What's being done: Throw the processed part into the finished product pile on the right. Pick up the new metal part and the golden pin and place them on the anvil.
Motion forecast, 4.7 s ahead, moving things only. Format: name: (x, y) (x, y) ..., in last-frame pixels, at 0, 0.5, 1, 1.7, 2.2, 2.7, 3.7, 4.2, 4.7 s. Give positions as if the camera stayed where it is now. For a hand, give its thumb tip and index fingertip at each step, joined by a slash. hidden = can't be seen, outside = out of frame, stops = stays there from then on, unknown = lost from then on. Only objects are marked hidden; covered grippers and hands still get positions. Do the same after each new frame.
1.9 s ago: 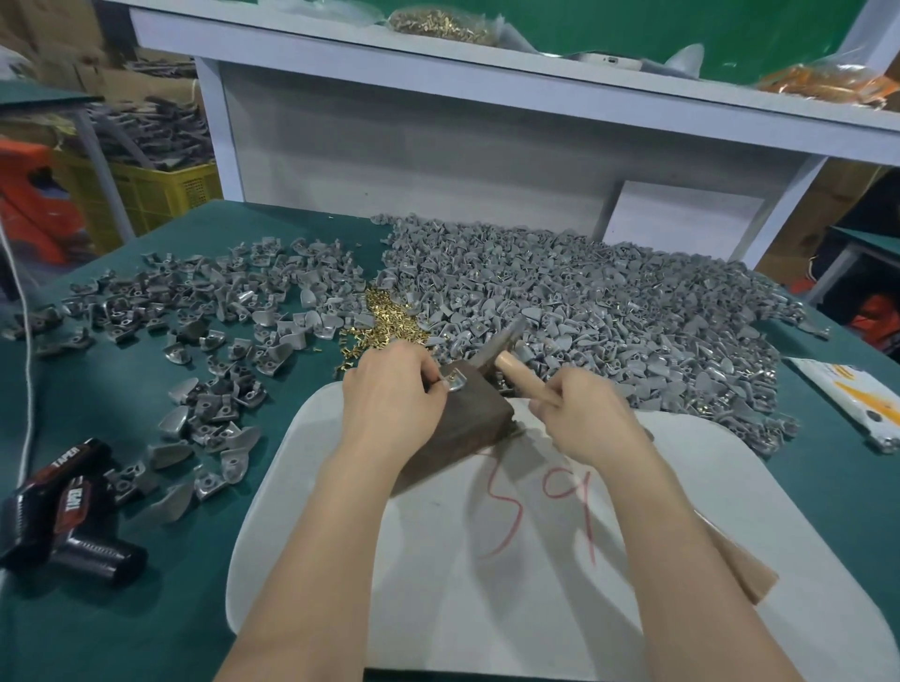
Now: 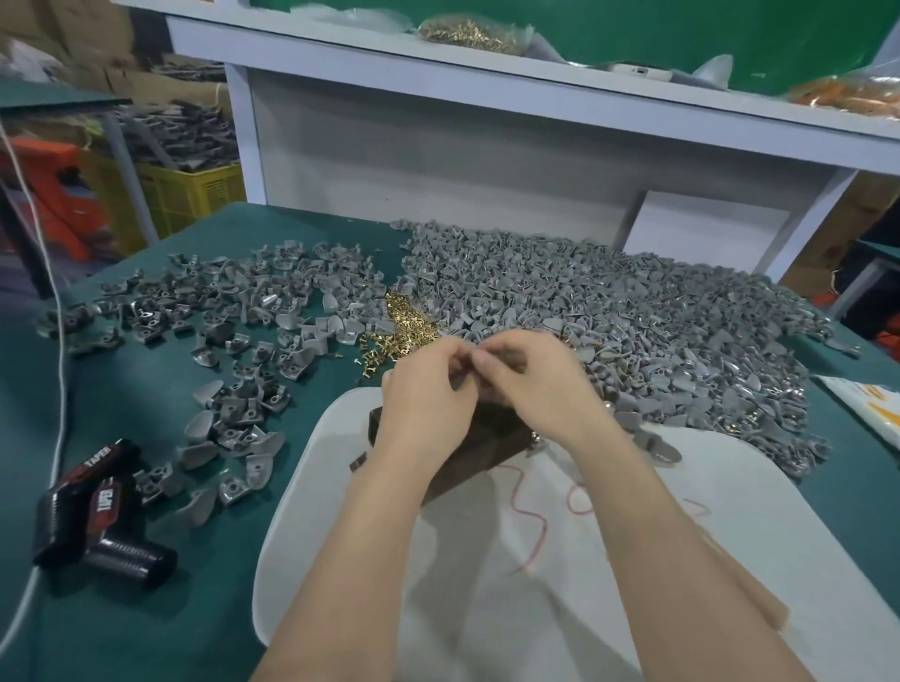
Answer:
small gray metal part: hidden hidden (337, 319) (360, 307) (328, 318) (376, 297) (480, 395) stops
left hand: (472, 366)/(484, 359) (335, 312)/(317, 278) (332, 318)/(316, 287) (360, 305)/(358, 282) (340, 317)/(322, 315) (377, 300)/(379, 293) (477, 386)/(475, 395) stops

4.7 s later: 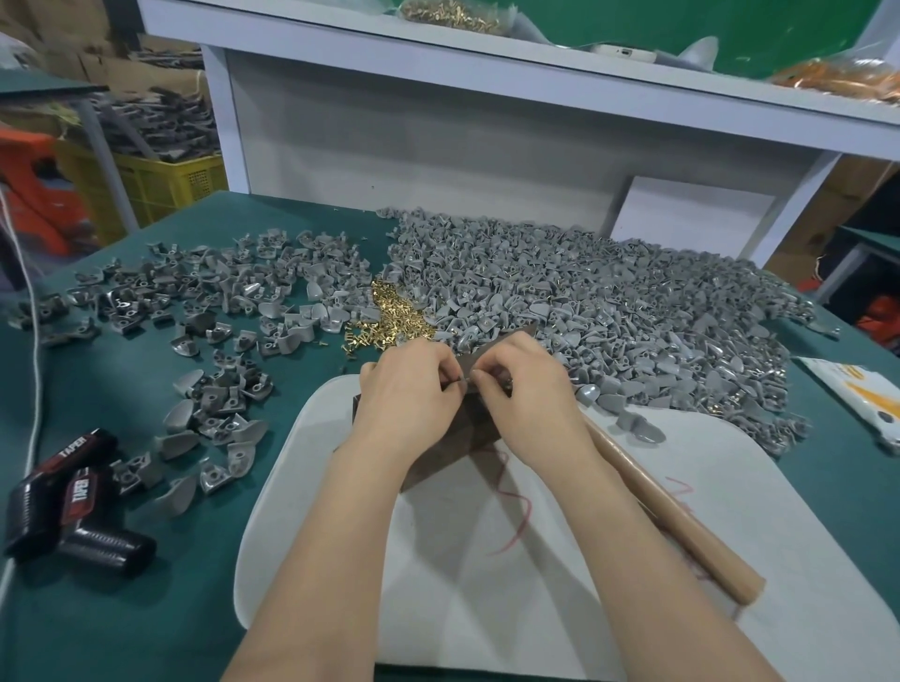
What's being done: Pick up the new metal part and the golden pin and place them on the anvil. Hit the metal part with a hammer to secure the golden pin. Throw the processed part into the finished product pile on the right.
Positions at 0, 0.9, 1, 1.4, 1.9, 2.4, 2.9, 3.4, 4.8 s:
wooden-handled hammer: (619, 461) (555, 399) (552, 395) (586, 356) (586, 345) (579, 385) (565, 358) (517, 365) (568, 420)
small gray metal part: (465, 381) (471, 377) (468, 377) (463, 375) (459, 372) (457, 374) (458, 372) (470, 358) hidden
left hand: (463, 374)/(463, 379) (455, 372)/(461, 381) (452, 372)/(458, 381) (447, 372)/(453, 378) (442, 370)/(445, 384) (443, 370)/(446, 382) (445, 369)/(450, 380) (453, 352)/(464, 356) (281, 333)/(265, 313)
right hand: (476, 372)/(475, 376) (535, 400)/(558, 416) (540, 402)/(556, 409) (565, 362)/(559, 291) (565, 360)/(552, 282) (549, 379)/(518, 317) (546, 360)/(534, 301) (496, 347)/(499, 317) (361, 335)/(352, 318)

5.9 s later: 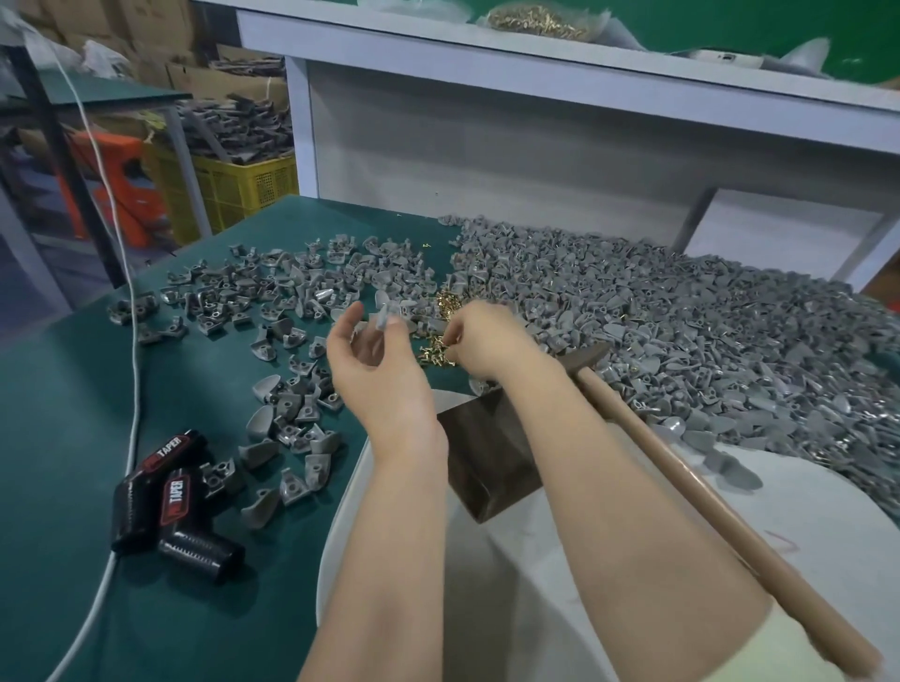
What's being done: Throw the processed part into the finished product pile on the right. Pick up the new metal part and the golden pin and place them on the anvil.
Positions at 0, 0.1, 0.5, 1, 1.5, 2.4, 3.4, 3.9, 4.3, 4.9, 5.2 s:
small gray metal part: (382, 311) (383, 313) (410, 314) (420, 313) (424, 312) (558, 407) (546, 404) stops
tiny golden pin: hidden hidden hidden hidden hidden (585, 385) (548, 398) stops
left hand: (391, 314)/(366, 301) (391, 313)/(370, 294) (414, 312)/(404, 300) (418, 310)/(406, 316) (428, 309)/(422, 313) (551, 392)/(540, 399) (546, 402)/(550, 404) (547, 400)/(551, 403) (544, 398)/(547, 402) stops
right hand: (454, 346)/(444, 344) (452, 353)/(443, 346) (430, 336)/(431, 341) (431, 344)/(433, 344) (427, 328)/(436, 351) (613, 371)/(602, 365) (555, 392)/(549, 393) (551, 392)/(543, 391) (556, 394)/(547, 393) stops

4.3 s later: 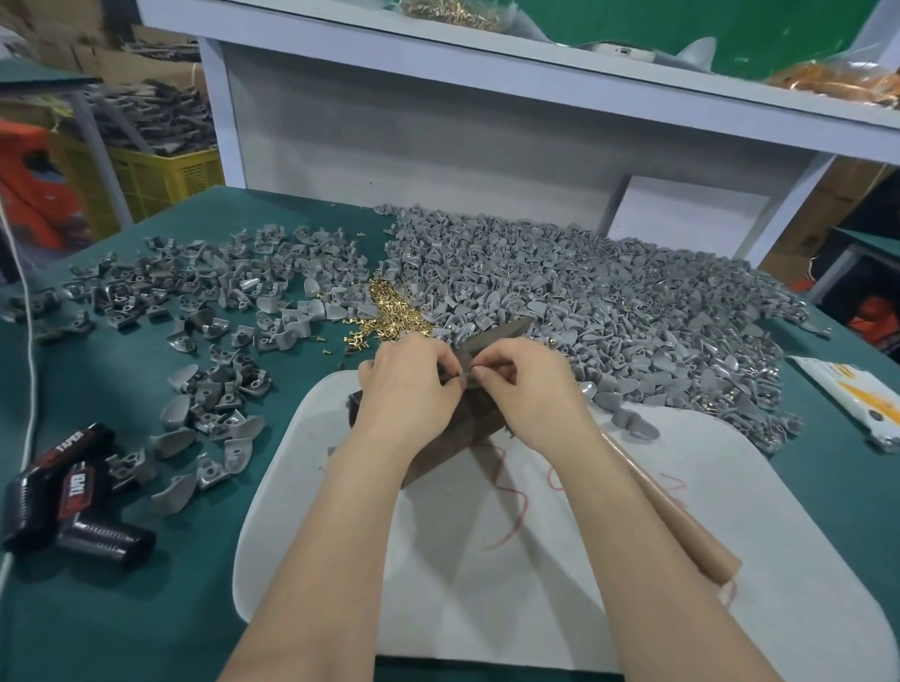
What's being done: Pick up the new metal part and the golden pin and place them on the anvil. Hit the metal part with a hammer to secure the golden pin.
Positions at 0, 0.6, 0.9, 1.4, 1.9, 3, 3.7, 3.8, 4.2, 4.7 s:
wooden-handled hammer: (619, 457) (619, 457) (619, 457) (521, 366) (573, 364) (486, 332) (478, 329) (478, 329) (481, 333) (577, 352)
right hand: (475, 366)/(468, 365) (478, 362)/(470, 365) (480, 365)/(467, 362) (518, 345)/(519, 343) (562, 370)/(555, 334) (463, 356)/(458, 362) (466, 354)/(461, 355) (465, 354)/(460, 357) (460, 361)/(455, 364) (557, 354)/(543, 298)

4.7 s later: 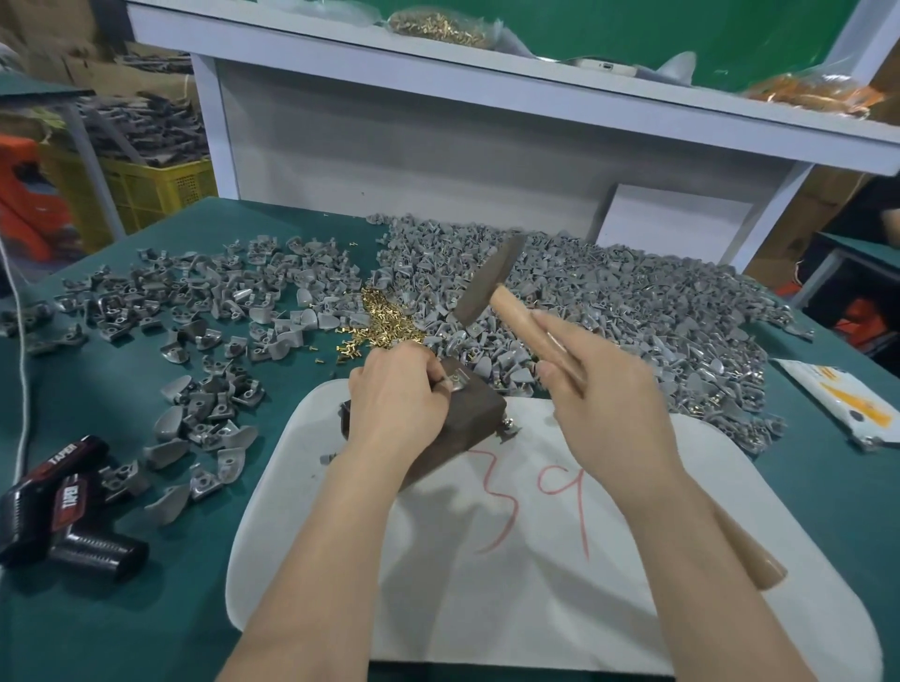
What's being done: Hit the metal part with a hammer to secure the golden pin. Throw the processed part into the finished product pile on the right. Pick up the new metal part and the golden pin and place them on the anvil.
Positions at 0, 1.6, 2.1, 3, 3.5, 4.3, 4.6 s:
wooden-handled hammer: (560, 359) (537, 383) (541, 425) stops
small gray metal part: (457, 378) (455, 376) (448, 338) hidden hidden hidden hidden
small gray metal part: hidden hidden hidden hidden (353, 293) (306, 304) (317, 299)
left hand: (442, 374)/(448, 382) (440, 372)/(445, 385) (443, 344)/(450, 331) (299, 285)/(292, 252) (352, 295)/(344, 268) (298, 309)/(295, 283) (326, 289)/(319, 292)
right hand: (544, 360)/(529, 306) (527, 375)/(518, 352) (455, 324)/(451, 327) unknown

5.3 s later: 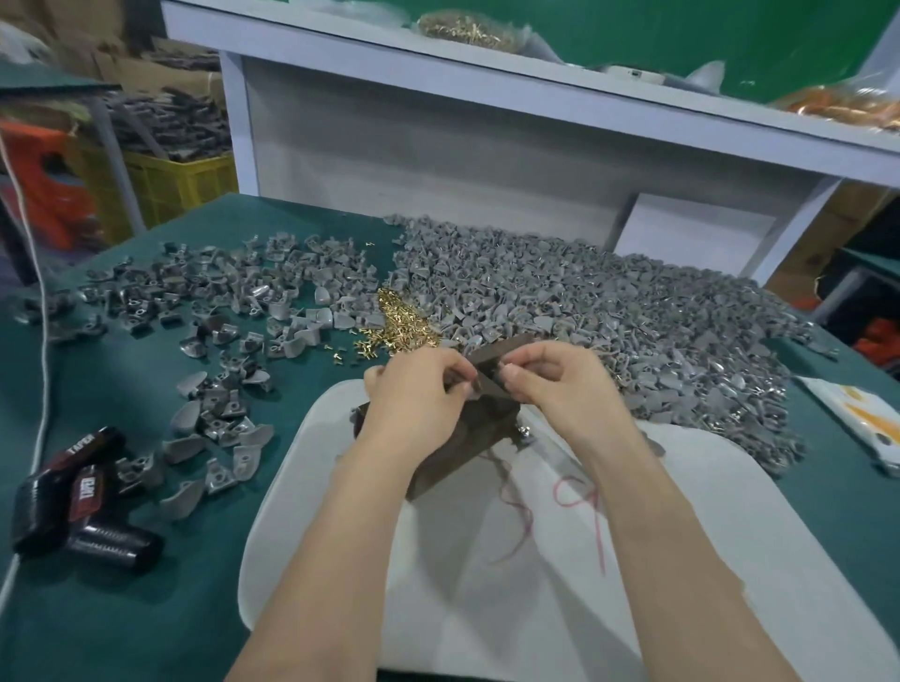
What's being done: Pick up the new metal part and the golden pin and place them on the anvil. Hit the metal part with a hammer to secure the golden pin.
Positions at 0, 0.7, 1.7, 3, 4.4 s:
wooden-handled hammer: (503, 350) (503, 350) (503, 350) (568, 386) (552, 392)
small gray metal part: (475, 385) (464, 389) (463, 390) (466, 383) (455, 380)
tiny golden pin: (499, 367) (468, 384) (465, 384) hidden hidden
left hand: (470, 374)/(481, 376) (457, 376)/(461, 380) (457, 375)/(458, 381) (448, 375)/(451, 382) (442, 380)/(448, 387)
right hand: (503, 373)/(501, 367) (470, 379)/(466, 383) (472, 375)/(469, 385) (546, 393)/(544, 368) (538, 383)/(517, 335)

